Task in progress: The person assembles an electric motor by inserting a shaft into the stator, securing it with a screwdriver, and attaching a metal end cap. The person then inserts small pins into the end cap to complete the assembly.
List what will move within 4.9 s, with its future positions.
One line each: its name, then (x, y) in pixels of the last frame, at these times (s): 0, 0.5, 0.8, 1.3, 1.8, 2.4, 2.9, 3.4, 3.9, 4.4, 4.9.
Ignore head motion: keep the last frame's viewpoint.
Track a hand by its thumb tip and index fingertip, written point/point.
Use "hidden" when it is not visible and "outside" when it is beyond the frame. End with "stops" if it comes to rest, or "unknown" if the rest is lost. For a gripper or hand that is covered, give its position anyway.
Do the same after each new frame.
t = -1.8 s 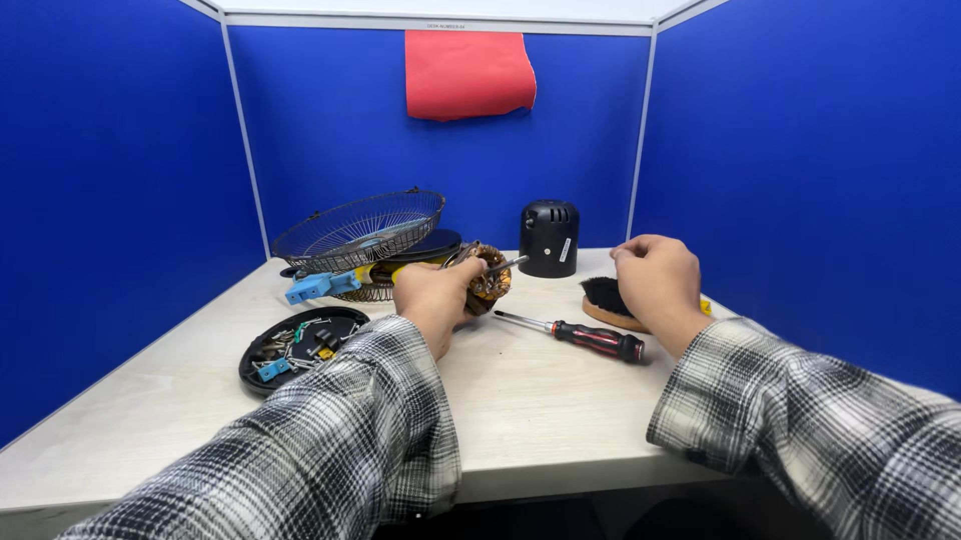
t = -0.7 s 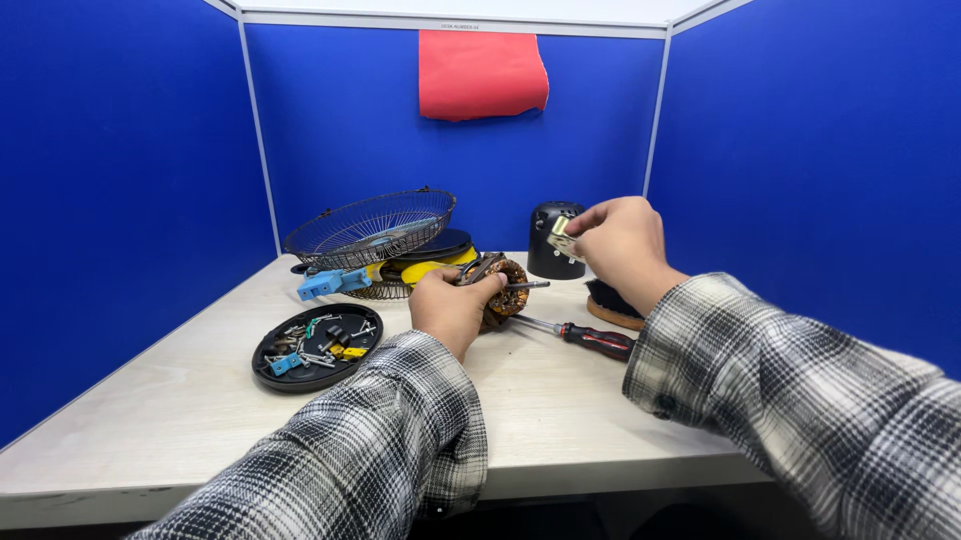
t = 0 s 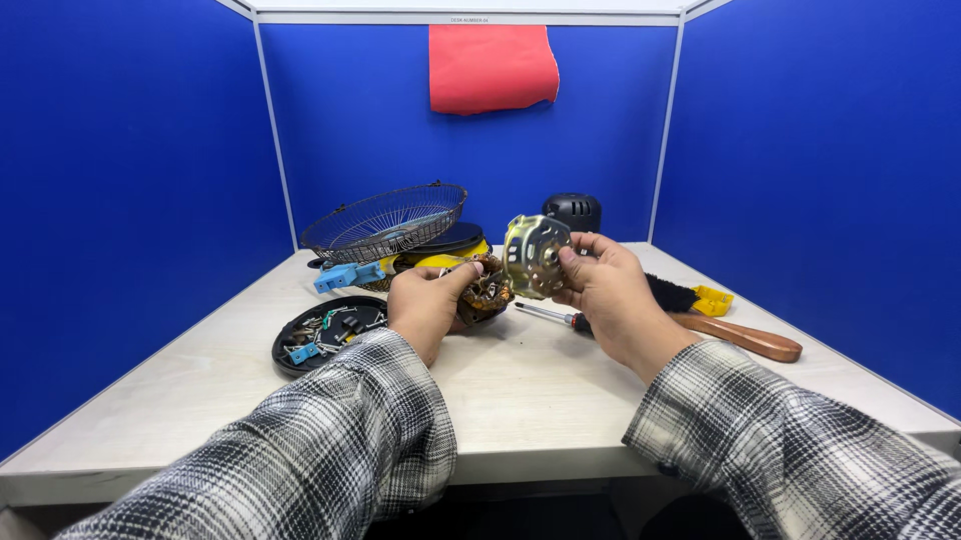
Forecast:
brass-colored metal end cap: (536, 256) (529, 286) (533, 286) (533, 297) (529, 297) (524, 297) (520, 299) (514, 298) (517, 292) stops
left hand: (477, 263)/(459, 274) (486, 268)/(462, 273) (490, 271)/(467, 269) (495, 271)/(477, 269) (494, 276)/(476, 266) (479, 255)/(475, 270) (464, 243)/(472, 264) (469, 247)/(474, 269) (509, 310)/(483, 262) (500, 293)/(490, 265) (481, 277)/(484, 274)
right hand: (561, 246)/(555, 240) (551, 278)/(554, 256) (558, 276)/(559, 257) (559, 282)/(556, 269) (554, 284)/(551, 271) (517, 309)/(556, 261) (515, 316)/(550, 266) (514, 314)/(542, 263) (512, 314)/(546, 256) (503, 316)/(526, 285) (516, 328)/(532, 253)

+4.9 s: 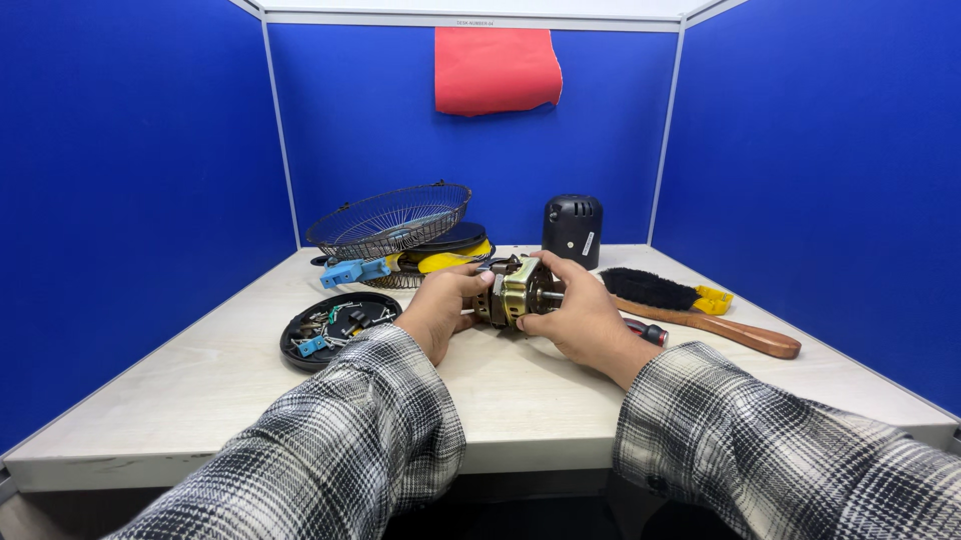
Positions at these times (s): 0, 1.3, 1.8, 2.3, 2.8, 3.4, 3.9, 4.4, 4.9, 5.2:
electric motor body with shaft: (491, 291) (509, 289) (510, 289) (513, 285) (503, 294) stops
brass-colored metal end cap: (526, 291) (543, 295) (544, 297) (546, 289) (533, 293) (537, 297) stops
left hand: (485, 275)/(489, 272) (514, 264)/(526, 271) (513, 273)/(525, 277) (518, 286)/(524, 280) (509, 268)/(510, 282) (514, 273)/(512, 286) (511, 269)/(516, 287) (512, 270)/(517, 299) (512, 271)/(518, 296) (501, 262)/(522, 287)
right hand: (520, 326)/(536, 252) (512, 302)/(534, 266) (514, 308)/(533, 269) (511, 315)/(550, 251) (515, 327)/(536, 267) (518, 320)/(548, 275) (510, 316)/(556, 267) (514, 331)/(557, 284) (520, 321)/(553, 272) (519, 326)/(548, 273)

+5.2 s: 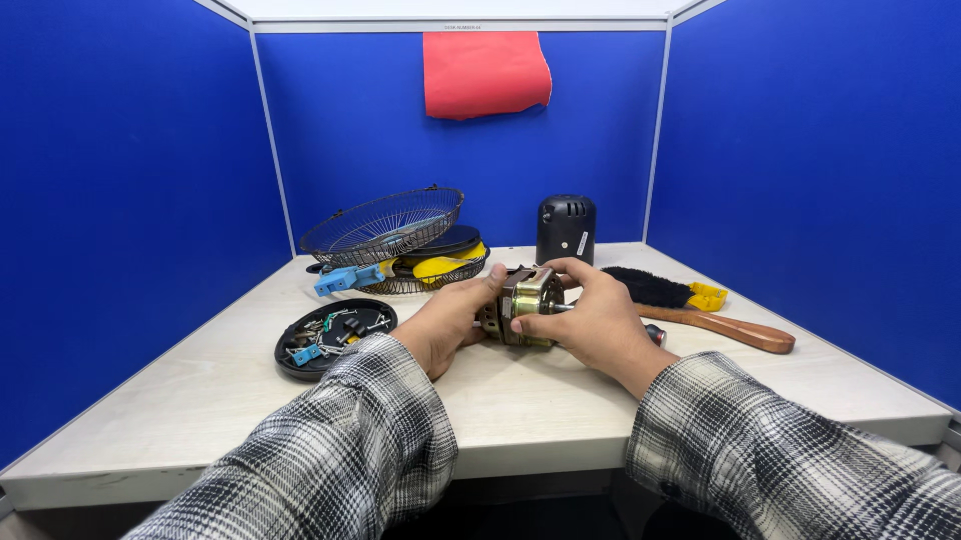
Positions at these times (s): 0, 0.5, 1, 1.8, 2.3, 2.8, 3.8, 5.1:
electric motor body with shaft: (502, 303) (504, 301) (507, 300) (511, 304) (512, 304) (494, 295) (515, 286) (486, 279)
brass-colored metal end cap: (536, 305) (539, 303) (536, 301) (538, 303) (537, 303) (518, 303) (526, 278) (501, 284)
left hand: (497, 265)/(518, 289) (495, 282)/(514, 290) (491, 284)/(510, 288) (491, 282)/(513, 292) (498, 262)/(511, 290) (509, 298)/(504, 278) (525, 284)/(519, 289) (509, 301)/(457, 280)
right hand: (515, 328)/(543, 275) (520, 321)/(554, 270) (513, 333)/(545, 276) (512, 325)/(560, 266) (507, 326)/(557, 268) (539, 282)/(530, 280) (546, 271)/(535, 289) (550, 298)/(542, 288)

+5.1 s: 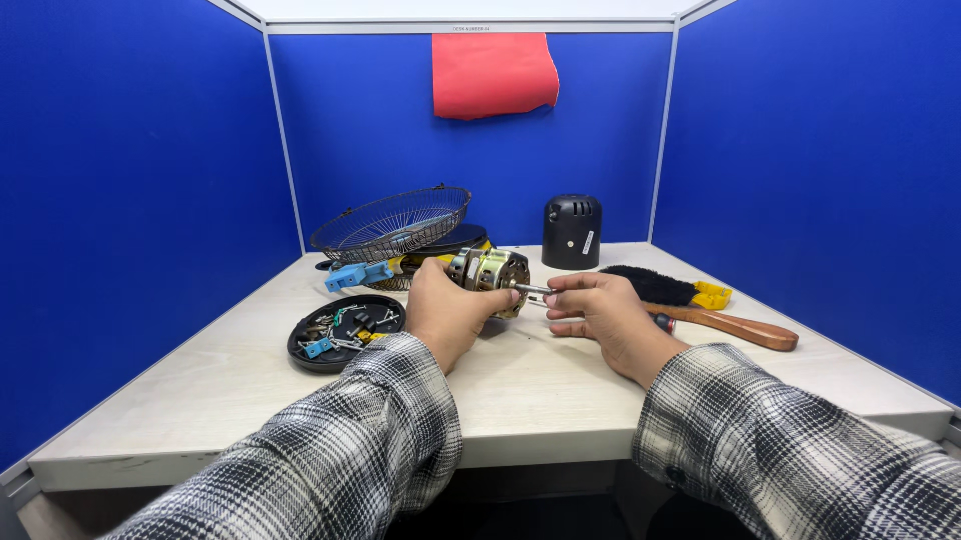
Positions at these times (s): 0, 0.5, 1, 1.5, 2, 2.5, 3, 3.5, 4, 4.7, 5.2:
brass-colored metal end cap: (508, 280) (522, 288) (516, 289) (523, 300) stops
thin silver bolt: hidden hidden hidden hidden hidden (540, 280) (536, 295) stops
left hand: (514, 299)/(463, 279) (535, 330)/(479, 289) (537, 331)/(477, 287) (377, 305)/(370, 299) (397, 274)/(390, 278) (533, 285)/(531, 280) (533, 297)/(531, 290) (535, 304)/(533, 299) (532, 300)/(531, 295) stops
right hand: (555, 296)/(547, 286) (548, 310)/(543, 299) (538, 299)/(537, 289) (514, 346)/(505, 344) (512, 342)/(501, 336) (542, 277)/(536, 302) (545, 290)/(540, 305) (542, 303)/(542, 300) (545, 297)/(543, 306) (545, 295)/(544, 313) (531, 303)/(539, 302)

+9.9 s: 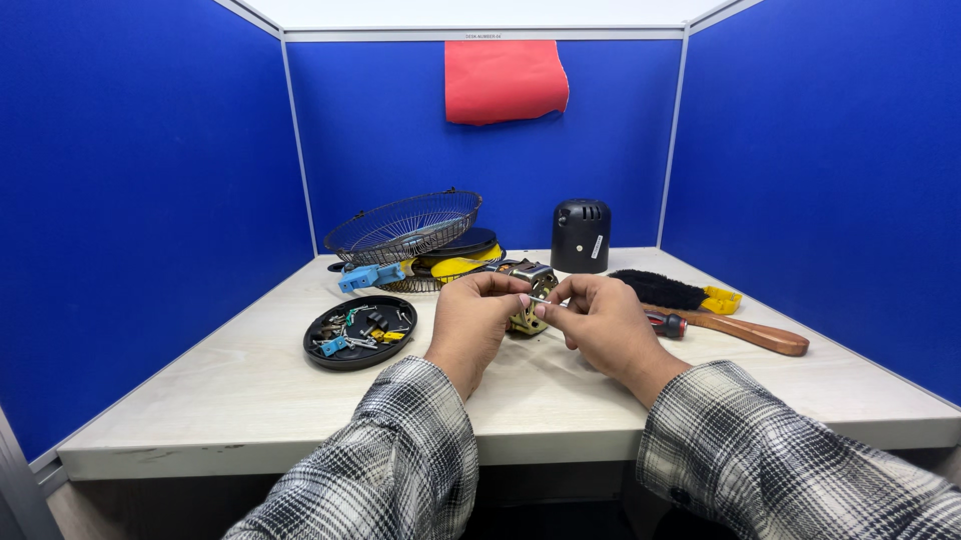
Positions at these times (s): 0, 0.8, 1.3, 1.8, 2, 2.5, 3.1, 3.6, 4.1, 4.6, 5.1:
thin silver bolt: (538, 300) (539, 303) (536, 304) (539, 300) (539, 300) (535, 297) (537, 298) (534, 296) (557, 284) (546, 279) (551, 278)
left hand: (526, 300)/(527, 292) (527, 299)/(529, 291) (525, 299)/(528, 291) (525, 298)/(527, 289) (525, 296)/(527, 290) (524, 295)/(526, 290) (525, 294)/(525, 288) (477, 281)/(479, 278) (485, 281)/(487, 279) (505, 284)/(506, 281) (510, 287)/(510, 284)
right hand: (539, 308)/(549, 316) (546, 304)/(552, 317) (541, 311)/(549, 314) (542, 308)/(549, 310) (541, 309)/(551, 308) (541, 301)/(545, 316) (544, 308)/(549, 307) (543, 304)/(548, 306) (563, 284)/(568, 291) (560, 283)/(562, 289) (567, 278)/(568, 289)

